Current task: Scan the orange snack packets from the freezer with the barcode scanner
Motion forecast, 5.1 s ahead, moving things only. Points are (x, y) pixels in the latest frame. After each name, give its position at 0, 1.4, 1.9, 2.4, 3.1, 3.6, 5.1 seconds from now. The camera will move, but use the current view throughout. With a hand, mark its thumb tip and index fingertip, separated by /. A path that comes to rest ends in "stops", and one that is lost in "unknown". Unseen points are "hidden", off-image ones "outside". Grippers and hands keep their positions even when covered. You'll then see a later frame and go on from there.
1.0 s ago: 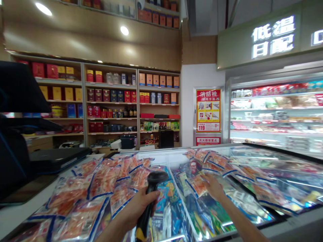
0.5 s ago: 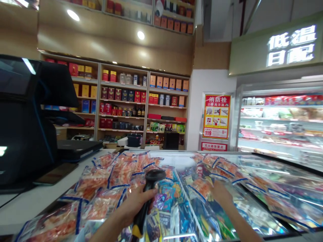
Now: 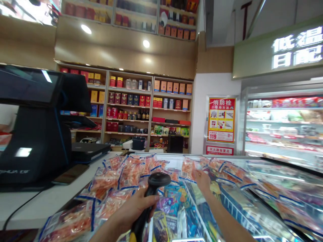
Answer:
black and yellow barcode scanner: (150, 200) (148, 188) (170, 185) (181, 183) (152, 195) (143, 198) (164, 191)
orange snack packet with blue edges: (189, 169) hidden (180, 167) hidden hidden hidden hidden
orange snack packet with blue edges: (236, 175) (236, 175) (237, 174) (233, 173) (181, 168) (167, 184) hidden
left hand: (159, 196)/(154, 202) (157, 183)/(153, 190) (177, 183)/(172, 190) (187, 181)/(184, 187) (161, 191)/(157, 194) (153, 189)/(148, 195) (174, 188)/(168, 191)

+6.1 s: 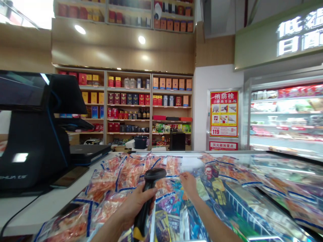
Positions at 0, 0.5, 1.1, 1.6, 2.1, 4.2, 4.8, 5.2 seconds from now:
black and yellow barcode scanner: (147, 195) (152, 189) (185, 185) (170, 186) (154, 191) (186, 182) (170, 191) (172, 187)
orange snack packet with blue edges: (228, 172) (228, 172) (229, 170) (205, 161) (187, 164) hidden hidden hidden
orange snack packet with blue edges: hidden hidden (247, 176) (247, 176) (247, 176) (231, 174) (191, 168) (192, 171)
left hand: (158, 187)/(153, 194) (162, 183)/(158, 189) (192, 183)/(188, 187) (179, 182)/(176, 188) (164, 184)/(161, 191) (194, 179)/(191, 185) (179, 187)/(175, 192) (180, 182)/(177, 186)
right hand: (181, 174)/(180, 176) (187, 167)/(187, 167) (233, 178)/(235, 180) (210, 172)/(208, 172) (194, 174)/(192, 174) (240, 174)/(240, 176) (198, 170)/(197, 172) (199, 173)/(199, 176)

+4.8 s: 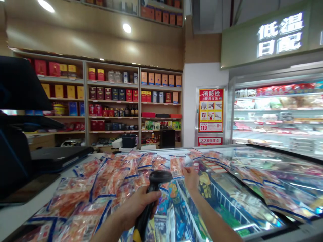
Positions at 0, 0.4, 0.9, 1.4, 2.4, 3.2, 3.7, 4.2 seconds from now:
black and yellow barcode scanner: (151, 197) (153, 193) (143, 190) (160, 184) (171, 169) (151, 200) (142, 206) (132, 208)
orange snack packet with blue edges: (177, 167) (178, 170) (157, 169) hidden hidden hidden hidden hidden
orange snack packet with blue edges: hidden hidden (194, 153) (194, 153) (200, 159) (191, 162) (182, 166) (174, 168)
left hand: (161, 192)/(157, 198) (162, 186)/(159, 191) (152, 183)/(150, 189) (167, 179)/(165, 186) (177, 166)/(175, 172) (161, 194)/(156, 200) (153, 200)/(148, 208) (143, 200)/(138, 207)
right hand: (184, 168)/(184, 171) (185, 171)/(185, 174) (163, 175)/(162, 176) (187, 165)/(187, 170) (201, 163)/(206, 166) unknown

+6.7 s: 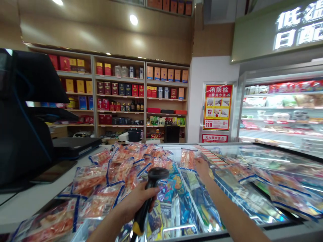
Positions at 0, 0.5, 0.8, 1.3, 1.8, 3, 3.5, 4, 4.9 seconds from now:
black and yellow barcode scanner: (149, 193) (144, 192) (132, 187) (143, 188) (179, 184) (183, 184) (156, 186) (127, 194) (190, 181)
orange snack packet with blue edges: (188, 159) (179, 157) (168, 155) (161, 153) hidden hidden hidden hidden hidden
orange snack packet with blue edges: (241, 173) (241, 173) (241, 173) (241, 173) (235, 170) (206, 163) (184, 161) (155, 174) hidden
left hand: (160, 187)/(155, 194) (156, 186)/(151, 192) (143, 180)/(139, 185) (154, 181)/(150, 187) (189, 182)/(185, 184) (194, 182)/(189, 184) (167, 181)/(163, 186) (139, 185)/(137, 192) (198, 180)/(193, 185)
right hand: (195, 160)/(194, 161) (187, 158)/(186, 158) (177, 155)/(175, 154) (178, 157)/(177, 155) (232, 172)/(233, 167) (211, 165)/(210, 167) (188, 164)/(188, 165) (155, 179)/(155, 180) (252, 176)/(258, 172)

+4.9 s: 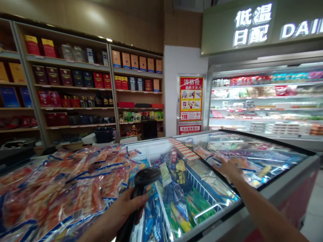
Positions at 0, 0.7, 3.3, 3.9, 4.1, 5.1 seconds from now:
black and yellow barcode scanner: (138, 198) (137, 195) hidden outside outside outside
orange snack packet with blue edges: (218, 160) (206, 155) hidden (104, 173) (97, 175) (70, 177)
left hand: (149, 193)/(144, 200) (149, 190)/(143, 198) outside outside outside outside
right hand: (215, 164)/(220, 159) (215, 160)/(213, 161) unknown

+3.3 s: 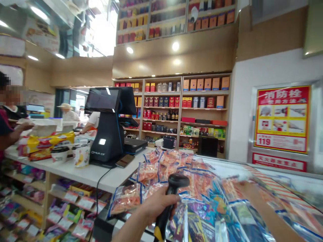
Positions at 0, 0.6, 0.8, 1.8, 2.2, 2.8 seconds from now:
black and yellow barcode scanner: (170, 199) (183, 201) (181, 200) (166, 184) (190, 199) (200, 206)
orange snack packet with blue edges: hidden (221, 169) (218, 168) (192, 163) (201, 162) (201, 162)
left hand: (180, 197)/(176, 196) (193, 202)/(188, 203) (190, 200)/(186, 202) (175, 181)/(171, 186) (201, 198)/(195, 200) (213, 207)/(206, 209)

